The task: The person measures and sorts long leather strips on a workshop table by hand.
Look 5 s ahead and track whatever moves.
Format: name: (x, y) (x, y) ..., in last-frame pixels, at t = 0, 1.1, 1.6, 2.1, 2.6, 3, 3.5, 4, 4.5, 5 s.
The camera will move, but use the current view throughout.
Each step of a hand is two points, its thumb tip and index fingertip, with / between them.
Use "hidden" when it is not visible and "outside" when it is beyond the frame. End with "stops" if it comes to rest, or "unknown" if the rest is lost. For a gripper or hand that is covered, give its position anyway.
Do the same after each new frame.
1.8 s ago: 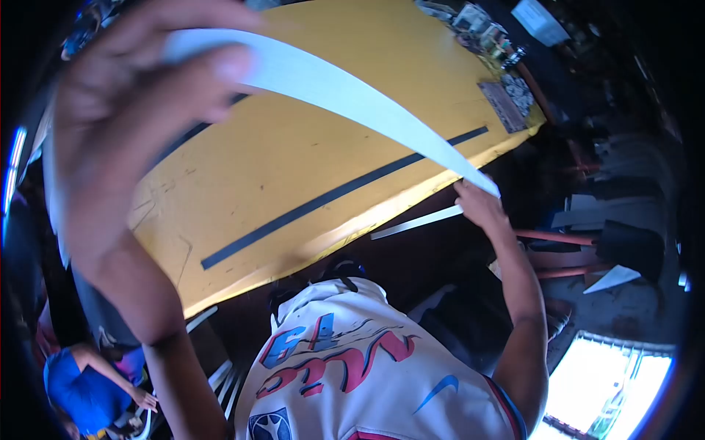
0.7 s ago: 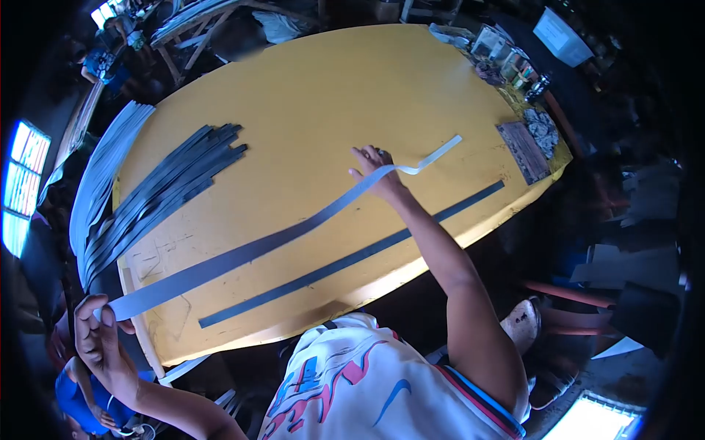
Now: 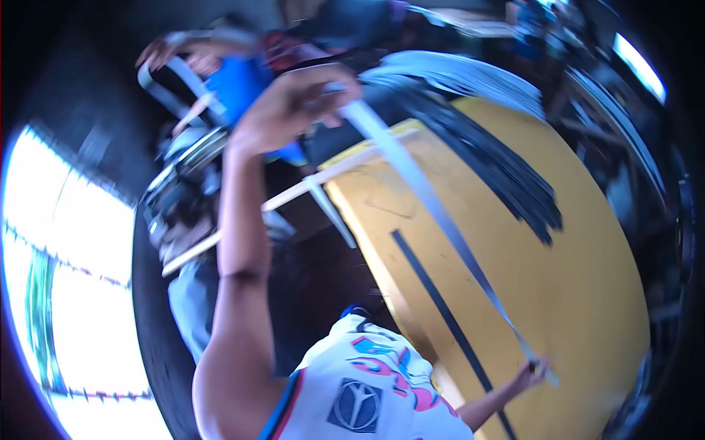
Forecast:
light grey leather strip: (454, 236) (502, 294) (509, 310) (497, 314) (519, 321) (512, 312) stops
light grey leather strip: hidden hidden hidden hidden (289, 67) (289, 67) (362, 174) (361, 181) (378, 182) (467, 296)
left hand: (344, 99)/(354, 93) (433, 213)/(433, 212) (429, 218)/(429, 217) (410, 224)/(414, 219) (435, 221)/(441, 213) (424, 204)/(428, 195) (369, 205)/(372, 204) (357, 212)/(361, 214) (346, 158)/(354, 159) (308, 118)/(320, 114)
right hand: (546, 366)/(545, 369) (592, 415)/(587, 409) (589, 417)/(583, 414) (594, 388)/(588, 390) (592, 412)/(584, 412) (561, 398)/(556, 401) (428, 218)/(432, 215) (402, 218)/(409, 211) (408, 213)/(414, 197) (472, 333)/(490, 313)

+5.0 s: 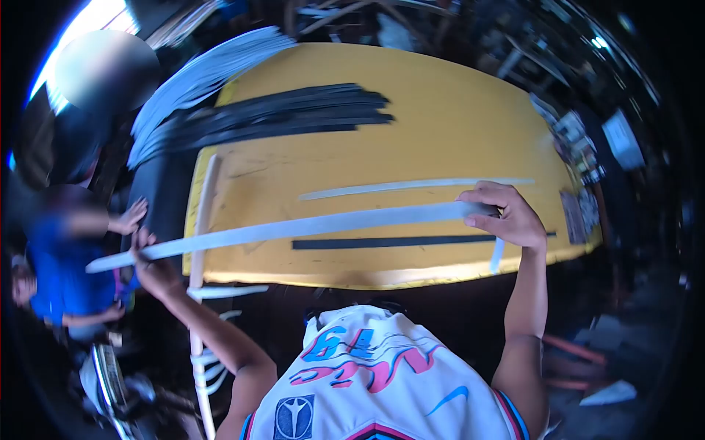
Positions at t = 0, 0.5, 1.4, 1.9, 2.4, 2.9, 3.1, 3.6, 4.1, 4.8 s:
light grey leather strip: (413, 213) (522, 276) (550, 282) (369, 220) (337, 191) (503, 291) (501, 309) (368, 218) (348, 231) (346, 231)
left hand: (133, 249)/(137, 233) (203, 155)/(215, 138) (498, 258)/(498, 265) (348, 224)/(353, 248) (294, 251)/(288, 235) (296, 251)/(294, 236) (296, 252)/(295, 239) (290, 252)/(287, 238) stops
right hand: (468, 225)/(460, 201) (574, 295)/(576, 279) (542, 286)/(546, 273) (379, 238)/(371, 236) (376, 219)/(373, 213) (595, 328)/(596, 324) (631, 328)/(634, 326) (341, 234)/(341, 229) (323, 242)/(324, 241) (324, 242)/(326, 241)

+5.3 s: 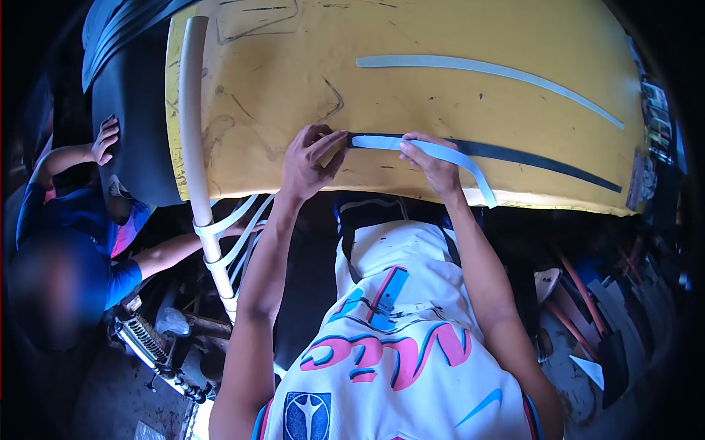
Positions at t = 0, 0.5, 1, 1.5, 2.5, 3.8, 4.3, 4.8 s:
left hand: (343, 150)/(346, 132) (343, 150)/(347, 132) (353, 151)/(356, 132) (355, 146)/(360, 135) (356, 146)/(360, 135) (400, 175)/(394, 138) (391, 170)/(364, 137) (385, 174)/(374, 141)

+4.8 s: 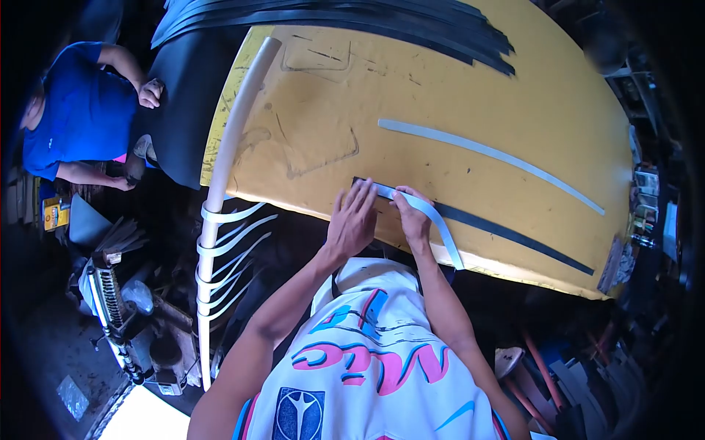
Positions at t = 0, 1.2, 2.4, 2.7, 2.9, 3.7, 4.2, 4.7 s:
light grey leather strip: (445, 231) (448, 226) (456, 239) (463, 227) (463, 226) (465, 230) stops
left hand: (376, 215)/(375, 186) (400, 231)/(397, 206) (380, 196)/(385, 187) stops
right hand: (396, 192)/(396, 190) (397, 185)/(403, 185) (399, 196)/(406, 193) (431, 208)/(432, 208) stops

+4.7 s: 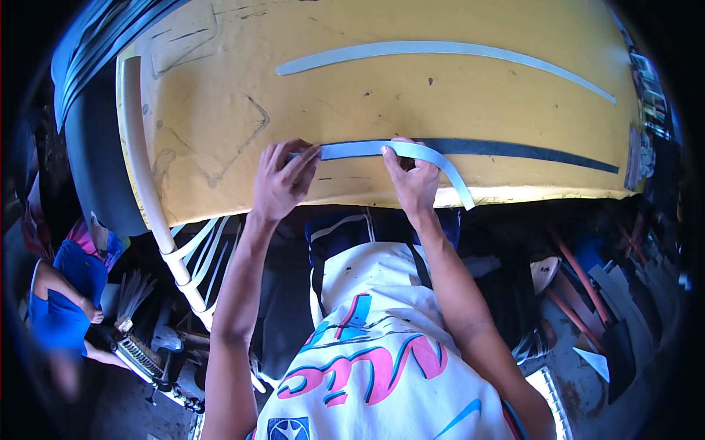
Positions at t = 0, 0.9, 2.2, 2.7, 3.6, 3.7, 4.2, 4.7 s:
light grey leather strip: (449, 170) (447, 171) (457, 186) (449, 177) (450, 180) (441, 179) (436, 179) (431, 180)
left hand: (315, 165)/(318, 150) (367, 185)/(340, 145) (392, 196)/(393, 172) (404, 189)/(398, 168) (397, 203)/(391, 178) (392, 200)/(384, 173) (390, 189)/(372, 166) (387, 187)/(370, 162)
right hand: (386, 151)/(393, 146) (384, 148)/(395, 141) (395, 154)/(419, 161) (386, 147)/(408, 153) (379, 151)/(404, 153) (377, 150)/(401, 154) (367, 151)/(384, 162) (363, 154)/(375, 164)

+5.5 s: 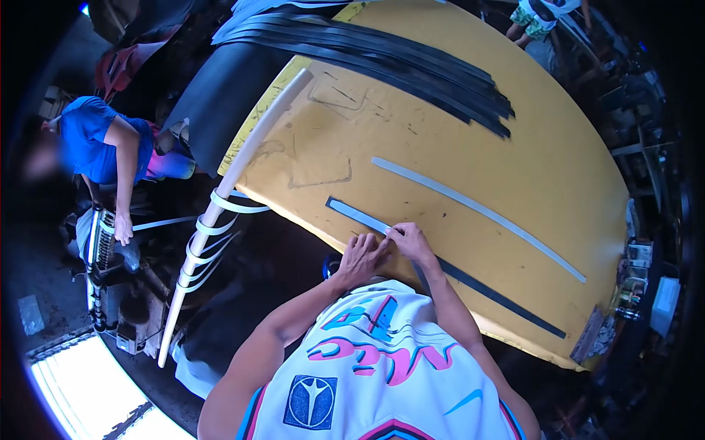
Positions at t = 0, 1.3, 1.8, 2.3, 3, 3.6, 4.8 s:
light grey leather strip: (414, 262) (387, 231) (387, 233) (387, 233) (403, 249) (443, 273) (462, 283)
left hand: (389, 259)/(388, 238) (386, 261)/(389, 240) (370, 237)/(379, 218) (376, 236)/(383, 229) (375, 241)/(381, 231) (376, 237)/(384, 227) (376, 236)/(386, 226)
right hand: (388, 231)/(390, 239) (389, 230)/(393, 235) (388, 231)/(393, 236) (389, 233)/(394, 239) (393, 273)/(393, 274) (457, 282)/(459, 272) (448, 276)/(454, 274)

